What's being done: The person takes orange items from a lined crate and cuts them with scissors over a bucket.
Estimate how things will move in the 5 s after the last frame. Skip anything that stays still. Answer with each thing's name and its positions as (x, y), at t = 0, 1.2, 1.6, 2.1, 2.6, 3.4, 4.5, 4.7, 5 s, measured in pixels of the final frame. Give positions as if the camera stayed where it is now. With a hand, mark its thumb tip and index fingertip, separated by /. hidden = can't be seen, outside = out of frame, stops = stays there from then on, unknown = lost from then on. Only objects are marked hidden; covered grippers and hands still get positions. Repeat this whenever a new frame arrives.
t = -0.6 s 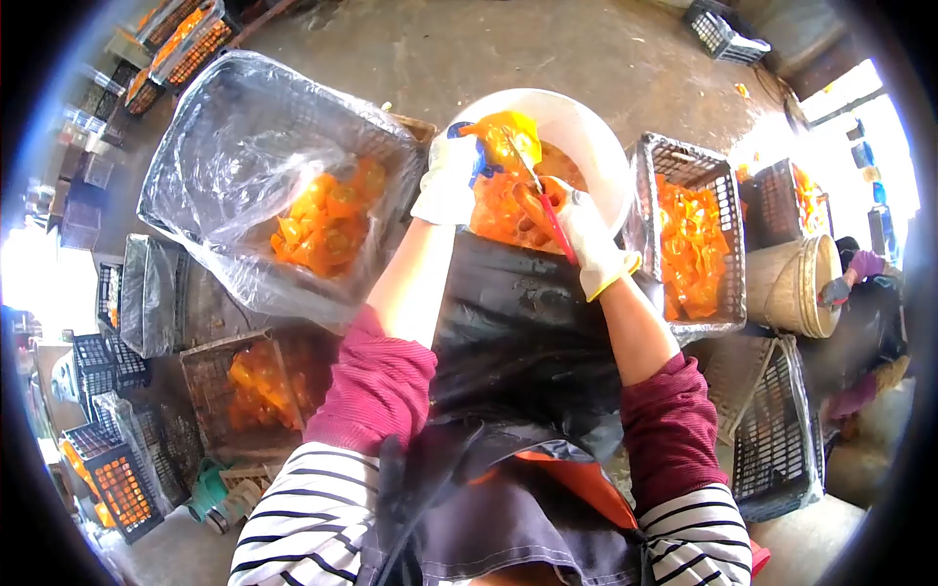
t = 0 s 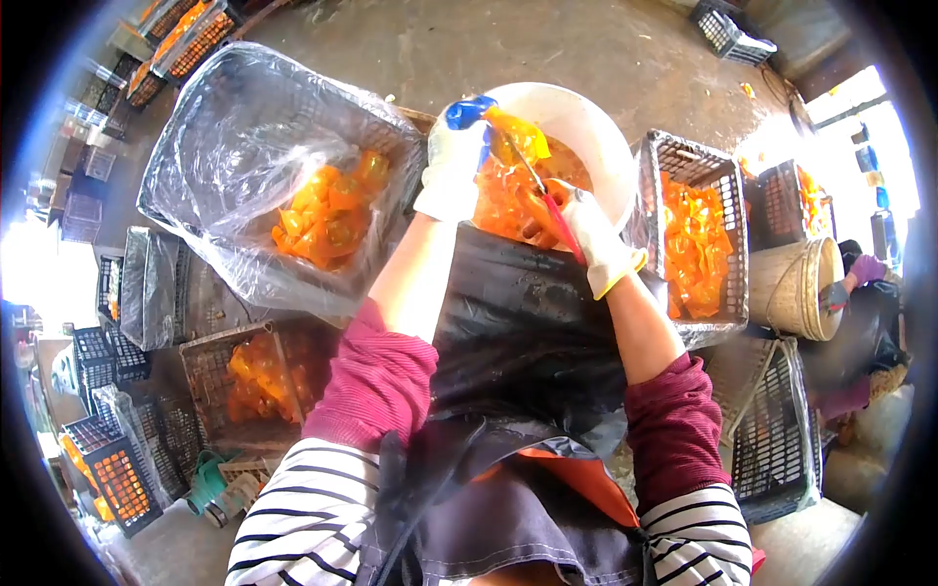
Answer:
red-handled scissors: (545, 195) (588, 169) (658, 177) (593, 121) (590, 137) (551, 186) (569, 171) (567, 172) (560, 173)
orange peel piece: (514, 138) (579, 101) hidden hidden hidden hidden hidden hidden hidden
orange peel piece: hidden hidden (364, 171) (371, 171) (348, 173) (495, 122) (548, 124) (547, 122) (540, 115)
left hand: (486, 118)/(488, 108) (507, 128)/(500, 107) (332, 180)/(317, 163) (358, 194)/(361, 182) (340, 160)/(348, 157) (468, 90)/(490, 84) (530, 140)/(526, 129) (529, 139)/(523, 125) (525, 130)/(527, 124)
right hand: (537, 196)/(532, 194) (594, 158)/(597, 141) (687, 159)/(643, 138) (591, 102)/(571, 107) (592, 134)/(576, 129) (536, 193)/(529, 187) (558, 168)/(548, 161) (557, 176)/(546, 170) (549, 169)/(534, 162)

